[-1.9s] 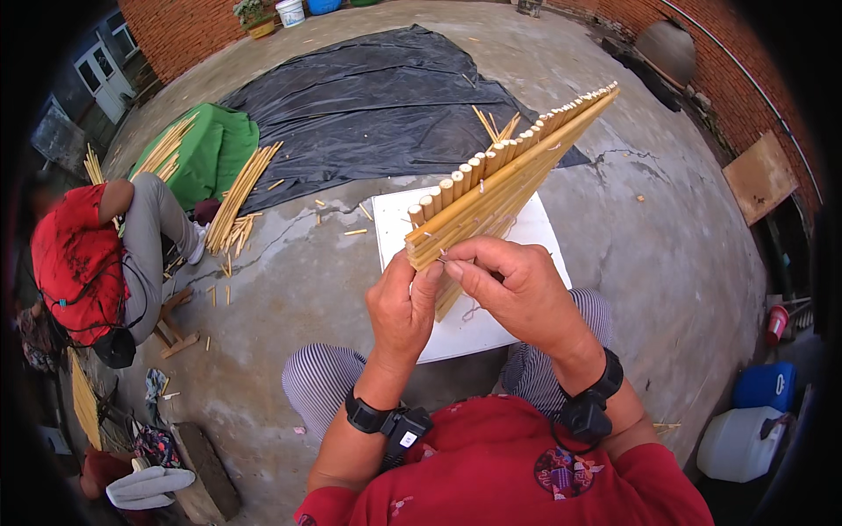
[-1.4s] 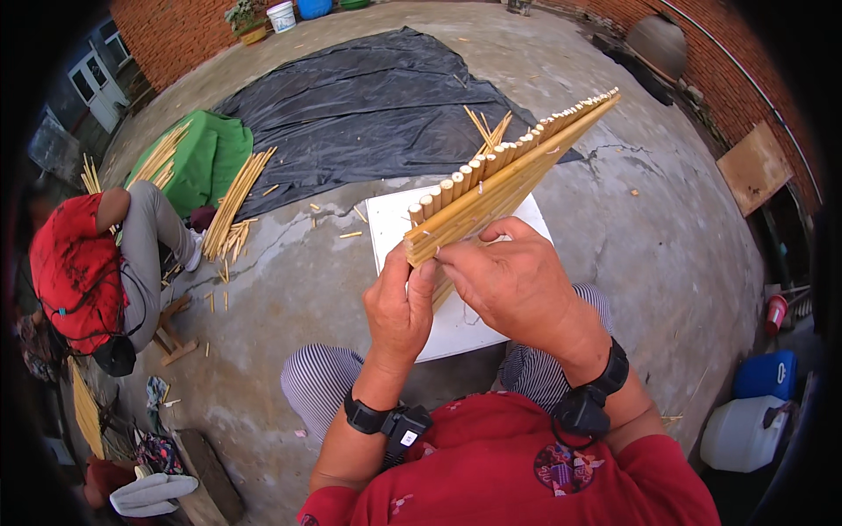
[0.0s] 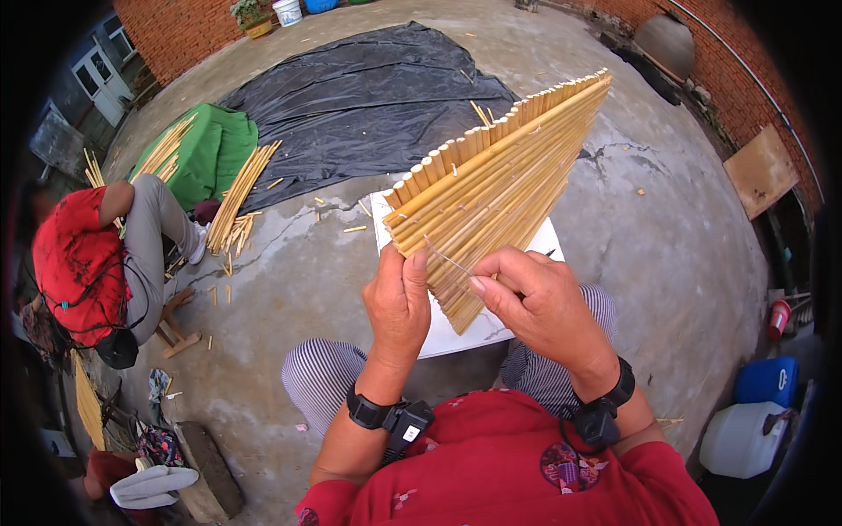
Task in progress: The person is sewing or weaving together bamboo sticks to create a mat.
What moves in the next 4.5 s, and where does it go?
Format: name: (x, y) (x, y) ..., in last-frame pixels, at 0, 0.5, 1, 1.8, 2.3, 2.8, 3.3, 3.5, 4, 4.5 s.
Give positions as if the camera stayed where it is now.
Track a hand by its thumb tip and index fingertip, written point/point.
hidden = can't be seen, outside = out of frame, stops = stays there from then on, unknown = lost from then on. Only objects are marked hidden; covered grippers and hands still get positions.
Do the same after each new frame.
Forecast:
bamboo stick mat: (489, 195) (503, 199) (502, 201) (505, 202) (508, 206) (545, 248) (557, 276) (555, 275) (549, 277) (543, 276)
needle with thread: (454, 263) (455, 261) (453, 268) (455, 261) (463, 267) (535, 328) hidden hidden hidden hidden
left hand: (417, 251)/(414, 231) (427, 251)/(419, 234) (426, 252)/(420, 239) (430, 254)/(422, 238) (439, 262)/(431, 243) (511, 319)/(490, 287) (545, 363)/(536, 315) stops
right hand: (475, 289)/(484, 281) (475, 284)/(477, 273) (476, 286)/(485, 286) (477, 286)/(469, 267) (488, 292)/(478, 278) (545, 345)/(539, 326) (582, 391)/(586, 360) (582, 391)/(591, 358) (574, 371)/(585, 346) (573, 364)/(579, 351)

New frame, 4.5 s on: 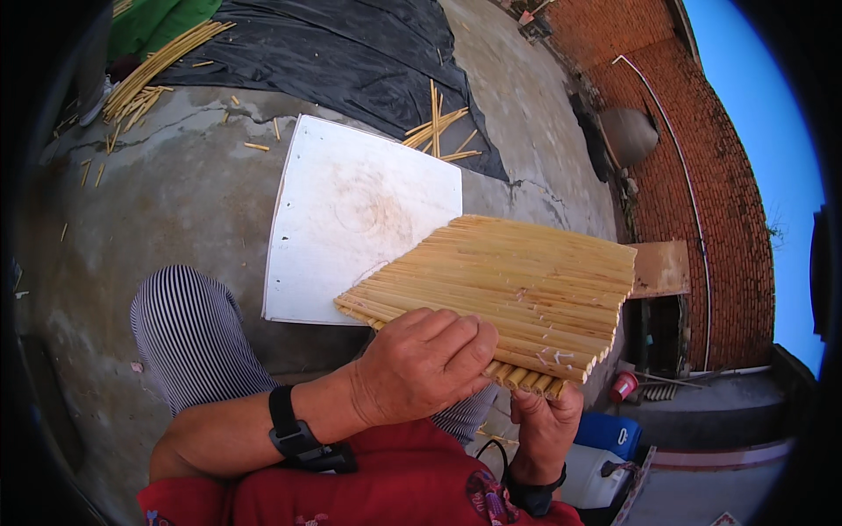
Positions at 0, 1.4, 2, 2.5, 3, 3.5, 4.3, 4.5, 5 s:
bamboo stick mat: (507, 289) (328, 317) (341, 282) (341, 291) (336, 294) (310, 283) (300, 267) stops
left hand: (472, 378)/(491, 328) (357, 369)/(399, 342) (363, 358)/(394, 324) (356, 366)/(389, 337) (350, 365)/(383, 339) (354, 357)/(382, 326) (360, 345)/(382, 315) stops
right hand: (513, 389)/(513, 375) (414, 358)/(399, 362) (395, 350)/(383, 351) (387, 357)/(379, 358) (384, 363)/(375, 357) (417, 362)/(382, 333) (406, 325)/(375, 318) (407, 325)/(378, 318) (406, 325)/(385, 310)

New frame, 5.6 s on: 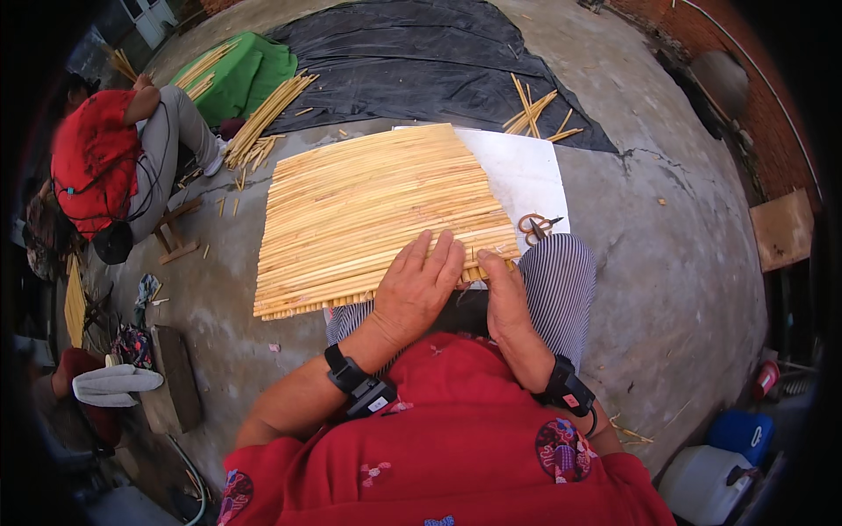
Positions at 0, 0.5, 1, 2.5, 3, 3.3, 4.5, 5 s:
bamboo stick mat: (382, 217) (376, 205) (385, 199) (369, 215) (374, 212) (371, 209) (335, 192) (366, 201)
needle with thread: hidden hidden hidden (458, 217) (458, 217) (458, 217) (550, 168) (561, 255)
red-handled pliers: hidden (547, 230) (545, 250) (570, 261) (541, 260) (506, 305) (574, 233) (540, 308)
left hand: (449, 275)/(459, 244) (443, 261)/(455, 232) (429, 255)/(445, 226) (439, 250)/(444, 211) (437, 251)/(446, 213) (436, 251)/(449, 221) (447, 275)/(458, 248) (449, 267)/(461, 243)
right hand: (485, 251)/(471, 244) (570, 250)/(554, 241) (553, 273)/(563, 260) (571, 269)/(569, 264) (557, 285)/(534, 266) (511, 314)/(492, 305) (587, 238)/(557, 246) (548, 329)/(552, 317)

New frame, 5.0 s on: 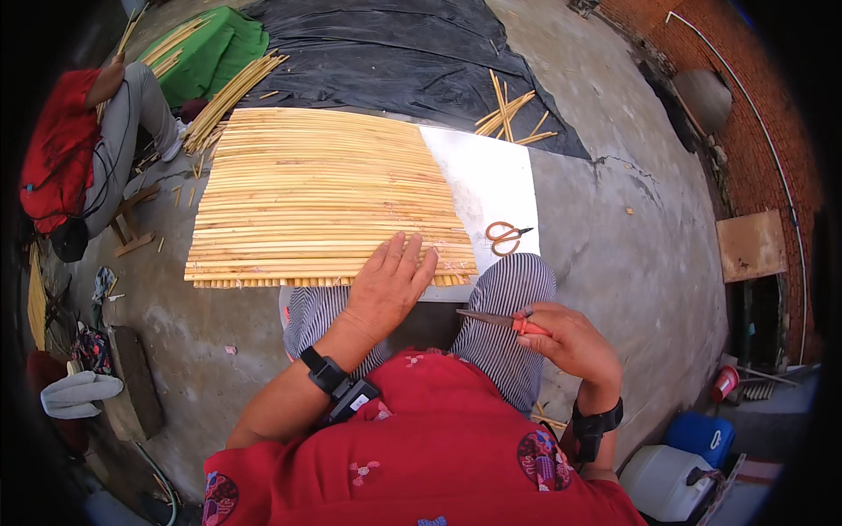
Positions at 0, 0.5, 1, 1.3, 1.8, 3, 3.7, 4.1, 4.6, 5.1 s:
bamboo stick mat: (329, 200) (347, 199) (364, 199) (359, 198) (359, 207) (354, 214) (358, 213) (351, 213) stops
needle with thread: (547, 279) (540, 330) (561, 286) hidden hidden hidden hidden hidden (484, 296) hidden
red-handled pliers: (513, 322) (565, 343) (568, 314) (515, 252) (520, 260) stops
left hand: (416, 275)/(430, 249) (410, 264)/(429, 238) (405, 258)/(421, 230) (404, 259)/(421, 234) (404, 265)/(423, 243) stops
right hand: (522, 346)/(525, 333) (575, 357)/(568, 344) (566, 320)/(559, 322) (531, 282)/(522, 287) (578, 479)/(556, 471) outside outside (492, 285)/(483, 274) (492, 285)/(479, 296) unknown

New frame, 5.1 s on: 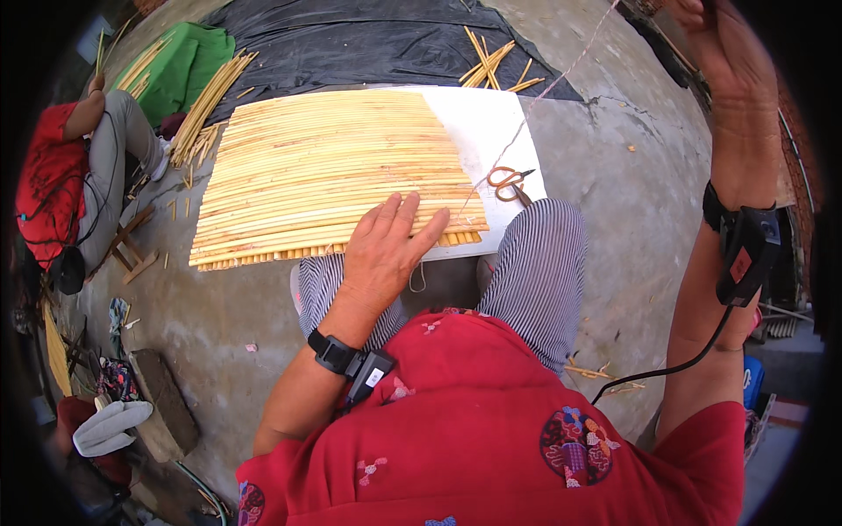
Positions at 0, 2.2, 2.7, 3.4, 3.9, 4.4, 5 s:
bamboo stick mat: (337, 175) (350, 173) (349, 175) (349, 175) (351, 183) (352, 182) (343, 181)
needle with thread: hidden hidden (476, 202) (442, 240) (419, 238) (418, 228) (429, 222)
left hand: (415, 238)/(441, 211) (410, 251)/(439, 234) (413, 253)/(438, 236) (420, 271)/(433, 239) (427, 278)/(425, 248) (429, 279)/(425, 247) (357, 228)/(357, 201)

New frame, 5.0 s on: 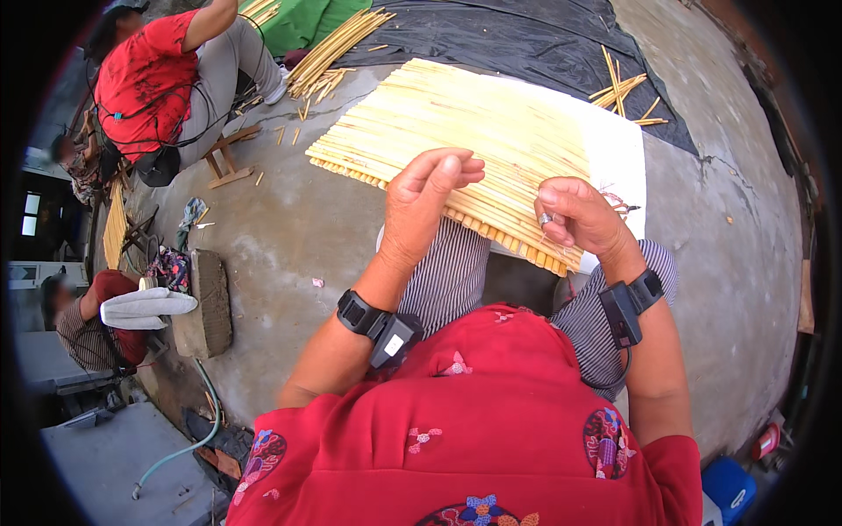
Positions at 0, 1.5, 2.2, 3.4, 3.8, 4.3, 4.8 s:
needle with thread: (539, 210) (488, 211) (498, 216) (527, 204) (543, 197) (580, 192) (541, 229)
left hand: (470, 192)/(477, 168) (460, 130)/(477, 134) (464, 122)/(485, 124) (476, 114)/(503, 117) (479, 121)/(498, 121) (500, 259)/(520, 230) (528, 225)/(531, 212)
right hand: (541, 192)/(547, 217) (453, 293)/(398, 248) (459, 285)/(414, 261) (448, 279)/(398, 236) (460, 261)/(419, 226) (602, 221)/(598, 203) (552, 230)/(550, 191)

